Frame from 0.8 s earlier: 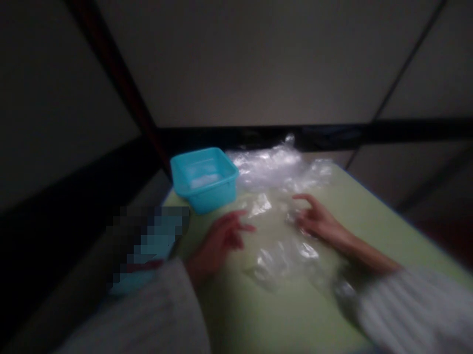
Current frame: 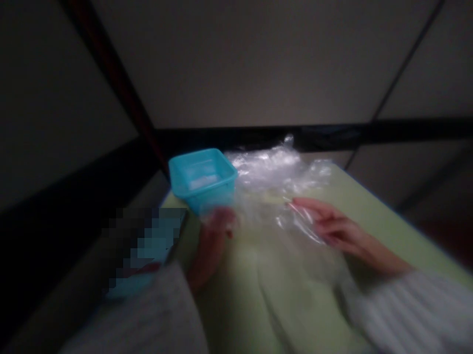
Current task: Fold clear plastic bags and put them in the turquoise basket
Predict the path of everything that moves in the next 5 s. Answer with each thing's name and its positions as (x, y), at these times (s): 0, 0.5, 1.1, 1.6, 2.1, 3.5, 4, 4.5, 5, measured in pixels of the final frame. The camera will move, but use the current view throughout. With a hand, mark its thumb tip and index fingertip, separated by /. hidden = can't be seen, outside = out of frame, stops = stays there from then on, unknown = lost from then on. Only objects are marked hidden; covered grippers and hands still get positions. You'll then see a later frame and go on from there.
clear plastic bag: (285, 251) (276, 257) (272, 261) (271, 262) (274, 263) (275, 259) (275, 258) (277, 255) (273, 249)
left hand: (232, 218)/(231, 218) (247, 224)/(236, 210) (245, 238)/(248, 221) (259, 255)/(259, 225) (254, 249)/(261, 234) (252, 240)/(251, 217) (258, 252)/(254, 224) (260, 256)/(256, 225) (264, 251)/(259, 217)
right hand: (317, 231)/(293, 206) (300, 238)/(281, 206) (299, 235)/(290, 237) (285, 249)/(273, 220) (283, 238)/(276, 214) (282, 259)/(269, 223) (271, 251)/(266, 217) (295, 233)/(289, 207) (288, 224)/(281, 206)

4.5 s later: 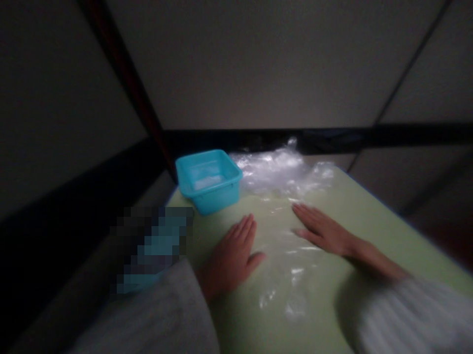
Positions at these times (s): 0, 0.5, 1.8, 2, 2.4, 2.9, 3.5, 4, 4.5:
clear plastic bag: (279, 256) (276, 250) (274, 253) (273, 255) (274, 256) (276, 259) (271, 262) (270, 264) (269, 260)
left hand: (263, 257)/(260, 226) (267, 252)/(263, 218) (276, 278)/(274, 238) (285, 289)/(280, 244) (284, 292)/(279, 245) (286, 283)/(277, 245) (268, 239)/(264, 213) (267, 239)/(264, 213) (253, 215)/(251, 206)
right hand: (298, 234)/(291, 209) (291, 226)/(284, 207) (292, 243)/(284, 210) (276, 264)/(268, 225) (299, 251)/(291, 216) (286, 265)/(273, 228) (277, 250)/(273, 217) (300, 236)/(297, 211) (298, 222)/(294, 211)

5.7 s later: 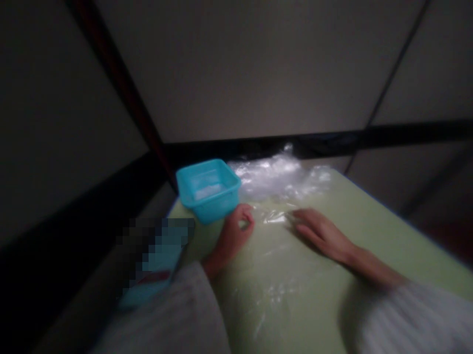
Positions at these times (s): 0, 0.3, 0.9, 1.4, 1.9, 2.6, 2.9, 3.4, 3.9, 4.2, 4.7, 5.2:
clear plastic bag: (271, 267) (271, 268) (271, 269) (271, 270) (271, 271) (270, 271) (272, 273) (273, 272) (274, 271) (272, 270) (277, 262) (275, 257)
left hand: (250, 223)/(253, 213) (249, 227)/(253, 209) (256, 228)/(258, 216) (252, 221)/(257, 223) (249, 228)/(259, 212) (251, 240)/(261, 232) (276, 258)/(275, 230) (274, 265)/(274, 232) (274, 263)/(274, 231) (259, 240)/(258, 216) (256, 238)/(256, 221) (254, 236)/(252, 218)
right hand: (298, 230)/(290, 219) (294, 237)/(286, 220) (293, 236)/(284, 222) (293, 238)/(285, 219) (292, 239)/(284, 217) (288, 244)/(279, 226) (281, 266)/(271, 228) (296, 260)/(288, 222) (304, 253)/(297, 222) (302, 242)/(297, 215) (300, 222)/(298, 206) (300, 224)/(296, 222)

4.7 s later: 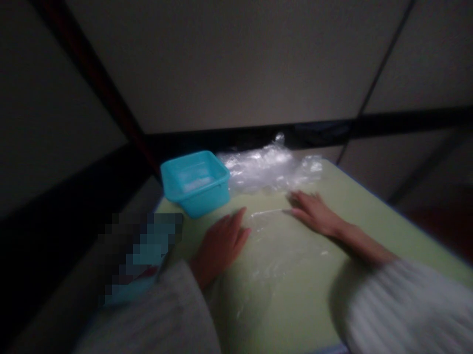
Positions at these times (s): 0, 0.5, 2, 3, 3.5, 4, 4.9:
clear plastic bag: (269, 253) (267, 248) (264, 242) (259, 235) (254, 234) (253, 233) (263, 246)
left hand: (247, 230)/(247, 213) (245, 228)/(243, 211) (252, 252)/(257, 233) (246, 239)/(251, 233) (270, 295)/(278, 250) (269, 301)/(282, 256) (246, 237)/(250, 218)
right hand: (292, 212)/(290, 197) (291, 215)/(288, 212) (292, 219)/(285, 214) (287, 241)/(276, 234) (291, 253)/(280, 256) (293, 254)/(285, 256) (299, 289)/(277, 281)

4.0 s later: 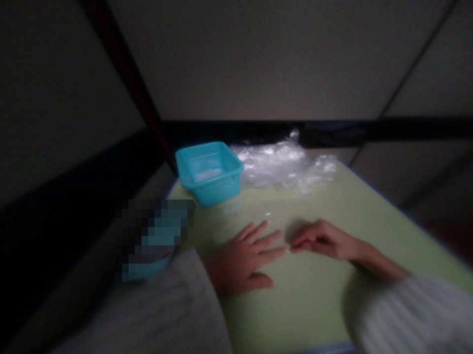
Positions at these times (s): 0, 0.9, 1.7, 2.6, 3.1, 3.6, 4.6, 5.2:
clear plastic bag: (262, 226) (272, 240) (278, 250) (279, 255) (277, 253) (276, 256) stops
left hand: (275, 292)/(289, 252) (254, 230)/(259, 211) outside/(331, 350) (276, 280)/(284, 232) (295, 334)/(308, 268) outside/(330, 312) (249, 224)/(251, 236) (249, 227)/(250, 239)
right hand: (302, 250)/(292, 252) (308, 284)/(286, 275) (297, 231)/(284, 216) (292, 273)/(275, 224) (304, 266)/(281, 221) (295, 262)/(276, 225) (327, 323)/(326, 316) (329, 311)/(327, 320)

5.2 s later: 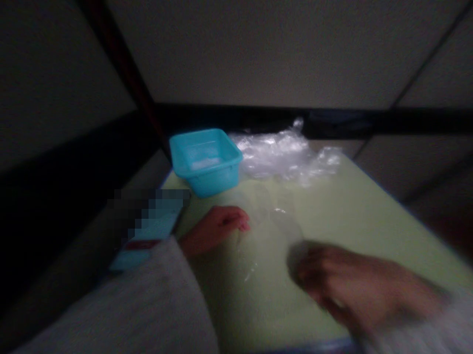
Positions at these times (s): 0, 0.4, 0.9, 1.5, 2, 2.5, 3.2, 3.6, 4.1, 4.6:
clear plastic bag: (271, 250) (271, 241) (275, 233) (275, 245) (274, 244) (270, 216) stops
left hand: (246, 220)/(248, 232) (247, 218)/(249, 233) (250, 243)/(251, 236) (249, 241)/(250, 243) (248, 238)/(252, 239) (245, 218)/(245, 230) (250, 222)/(244, 226) (249, 222)/(243, 223) (248, 226)/(242, 211) (243, 221)/(243, 210)
right hand: (325, 307)/(323, 316) (325, 250)/(328, 256) (327, 257)/(323, 256) (306, 249)/(295, 240) (304, 240)/(293, 237) (291, 209)/(299, 222) (293, 213)/(293, 201) (295, 215)/(294, 199) (300, 219)/(298, 199) (302, 214)/(295, 205)

